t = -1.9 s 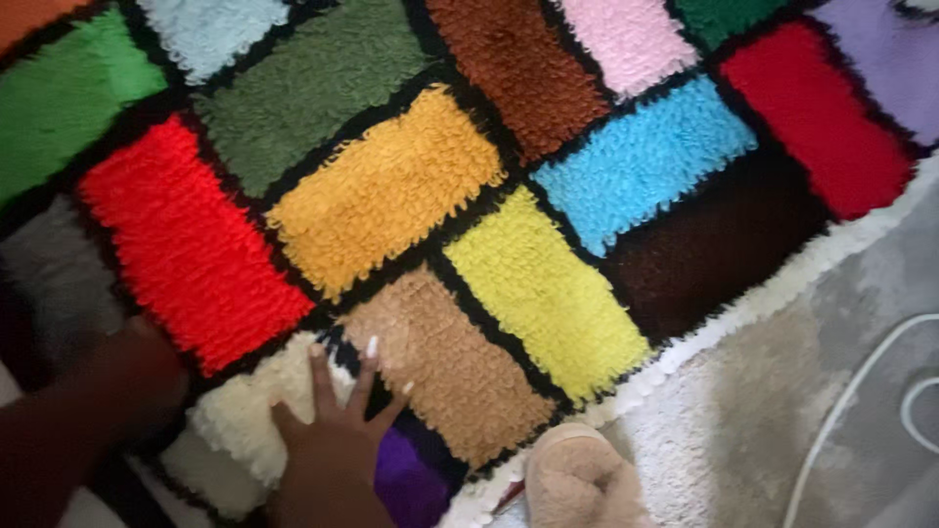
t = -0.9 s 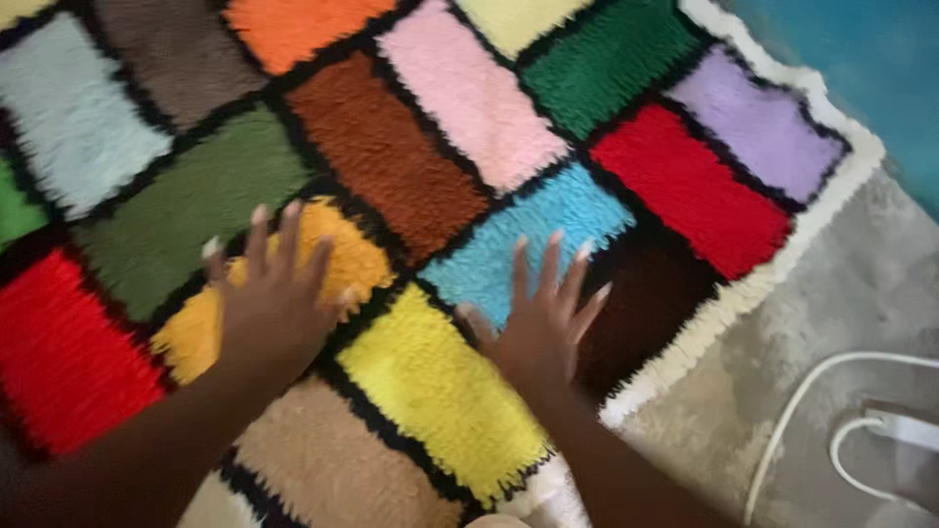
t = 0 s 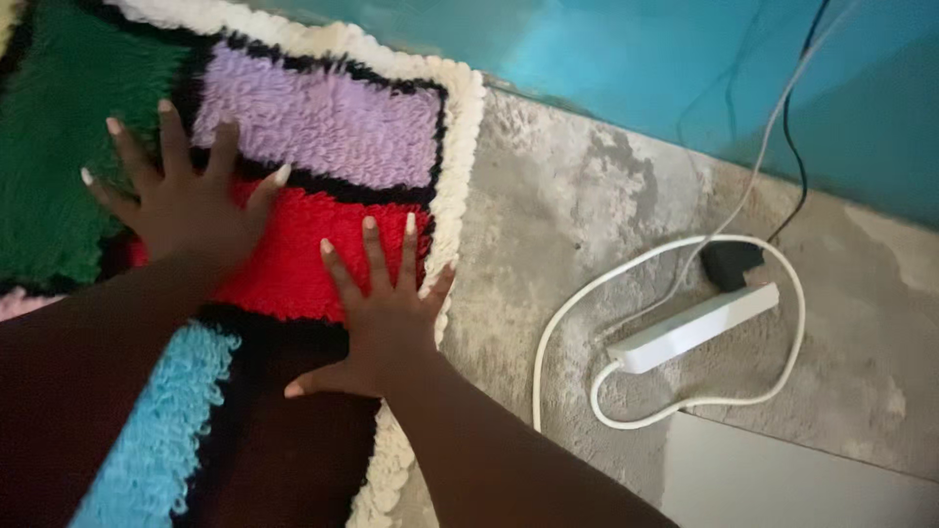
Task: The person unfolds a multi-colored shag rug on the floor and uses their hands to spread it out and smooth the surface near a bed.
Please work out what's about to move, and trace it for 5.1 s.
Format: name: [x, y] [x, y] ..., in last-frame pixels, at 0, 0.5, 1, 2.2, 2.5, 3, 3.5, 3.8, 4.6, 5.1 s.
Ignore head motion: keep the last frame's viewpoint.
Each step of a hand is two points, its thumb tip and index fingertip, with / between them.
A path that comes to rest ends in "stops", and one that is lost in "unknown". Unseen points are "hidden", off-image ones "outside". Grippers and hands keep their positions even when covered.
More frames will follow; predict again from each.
multi-colored shag rug: [249, 249] [263, 205] [159, 173] [129, 266] [135, 318] outside outside [53, 444] outside outside
left hand: [270, 186]/[221, 124] [280, 165]/[237, 107] [288, 165]/[250, 100] [165, 151]/[98, 60] [195, 275]/[125, 202] outside outside outside unknown
right hand: [291, 401]/[330, 242] [308, 280]/[359, 141] [250, 269]/[298, 98] [195, 409]/[233, 204] [249, 455]/[245, 258] outside/[288, 386] outside/[275, 481] outside unknown

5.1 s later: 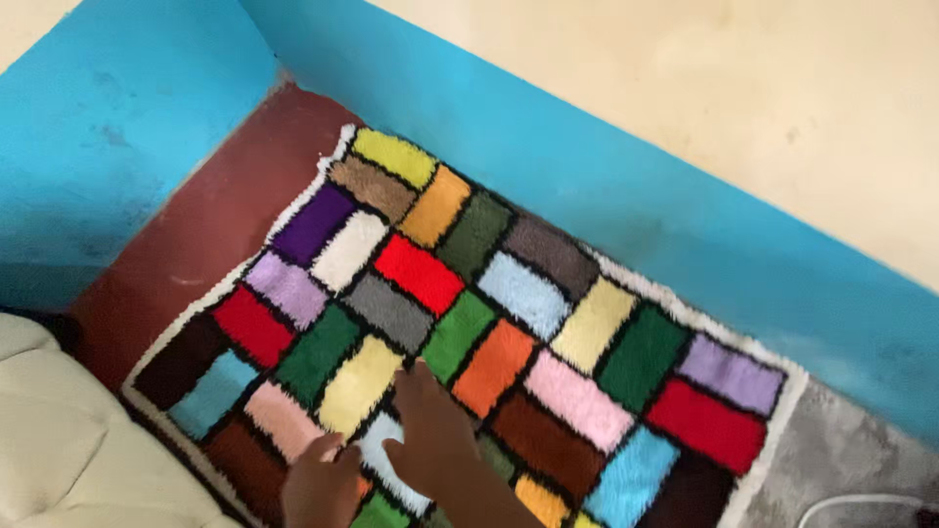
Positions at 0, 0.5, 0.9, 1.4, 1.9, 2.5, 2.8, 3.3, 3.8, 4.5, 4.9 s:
multi-colored shag rug: [433, 374] [433, 374] [433, 374] [433, 374] [433, 374] [433, 374] [382, 316] [389, 308] [380, 300] [413, 346] [413, 346]
left hand: [357, 447]/[336, 441] [243, 263]/[230, 270] [175, 150]/[166, 152] [223, 35]/[227, 35] [285, 40]/[293, 44] [345, 136]/[350, 136] [371, 147]/[371, 152] [365, 134]/[375, 130] [358, 134]/[361, 120] [341, 167]/[340, 167] [335, 154]/[340, 149]
right hand: [392, 448]/[408, 373] [276, 245]/[296, 198] [183, 135]/[211, 98] [213, 57]/[240, 47] [252, 55]/[281, 61] [323, 169]/[326, 170] [337, 200]/[330, 199] [324, 201]/[329, 198] [323, 194]/[323, 192] [309, 194]/[312, 190] [298, 183]/[301, 182]

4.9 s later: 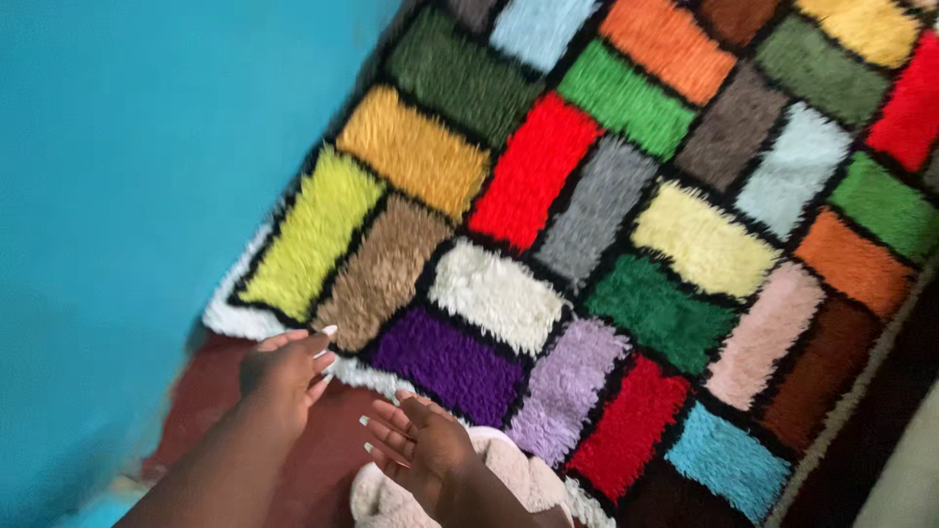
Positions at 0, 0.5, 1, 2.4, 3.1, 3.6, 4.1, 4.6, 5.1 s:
multi-colored shag rug: [646, 205] [646, 205] [646, 205] [652, 330] [647, 352] [658, 355] [681, 344] [678, 361] [682, 369]
left hand: [323, 336]/[308, 333] [415, 193]/[407, 187] [550, 210]/[542, 203] outside/[680, 507] outside/[676, 510] outside outside/[722, 527] outside outside
right hand: [405, 396]/[395, 394] [459, 255]/[444, 250] [592, 298]/[578, 288] outside [646, 512]/[640, 512] outside [620, 484]/[613, 499] [604, 506]/[583, 517] outside

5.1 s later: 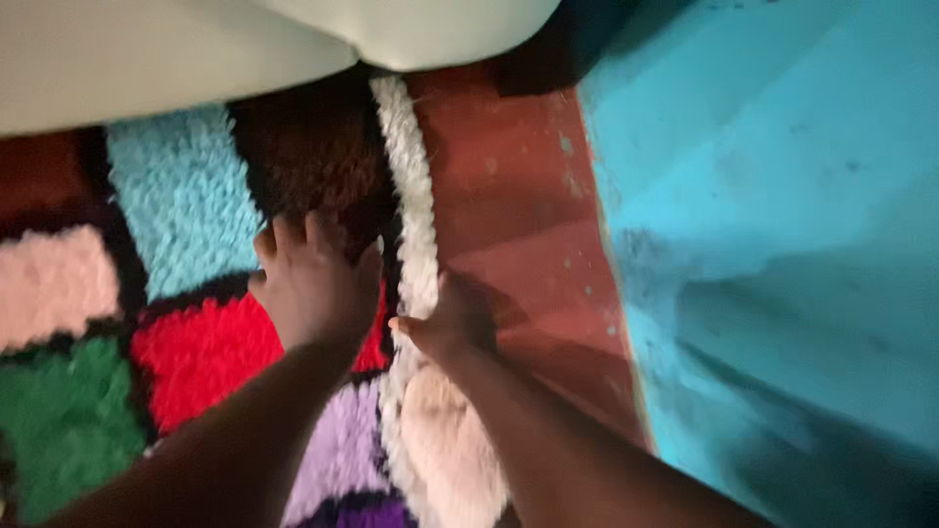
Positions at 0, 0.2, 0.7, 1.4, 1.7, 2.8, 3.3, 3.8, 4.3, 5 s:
multi-colored shag rug: [198, 308] outside stops
left hand: [374, 256]/[318, 227] [267, 365]/[205, 338] unknown
right hand: [404, 305]/[430, 288] [326, 335]/[330, 323] unknown

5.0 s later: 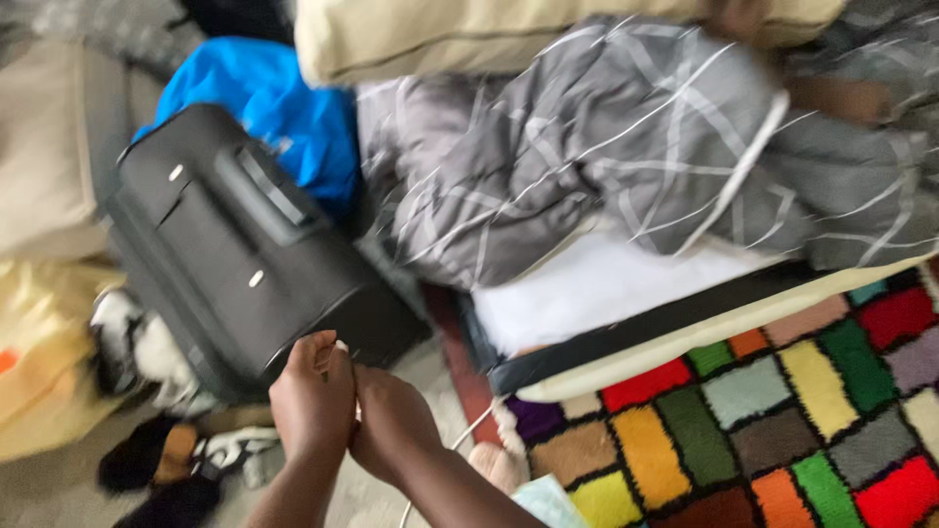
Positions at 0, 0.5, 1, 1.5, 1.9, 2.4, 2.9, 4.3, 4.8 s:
multi-colored shag rug: [748, 433] [748, 433] [748, 433] [748, 433] [748, 433] [748, 433] [748, 433] outside outside
left hand: [338, 342]/[329, 331] [533, 178]/[527, 179] [684, 276]/[682, 273] outside outside outside outside outside outside
right hand: [358, 414]/[349, 377] [505, 220]/[520, 207] [637, 281]/[646, 284] outside outside outside outside outside outside

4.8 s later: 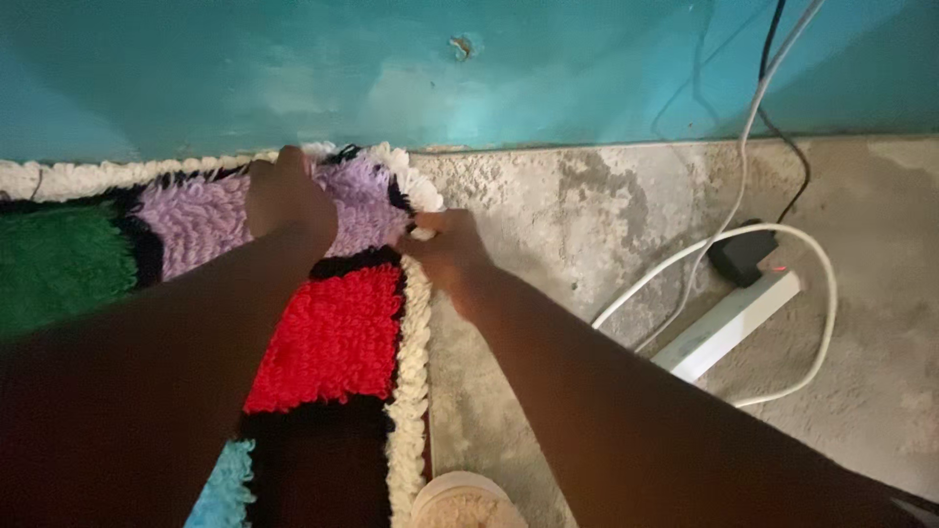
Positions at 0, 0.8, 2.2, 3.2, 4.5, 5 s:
multi-colored shag rug: [235, 330] outside outside outside outside outside
left hand: [308, 189]/[292, 164] outside outside outside outside outside
right hand: [389, 238]/[413, 223] outside outside outside outside outside

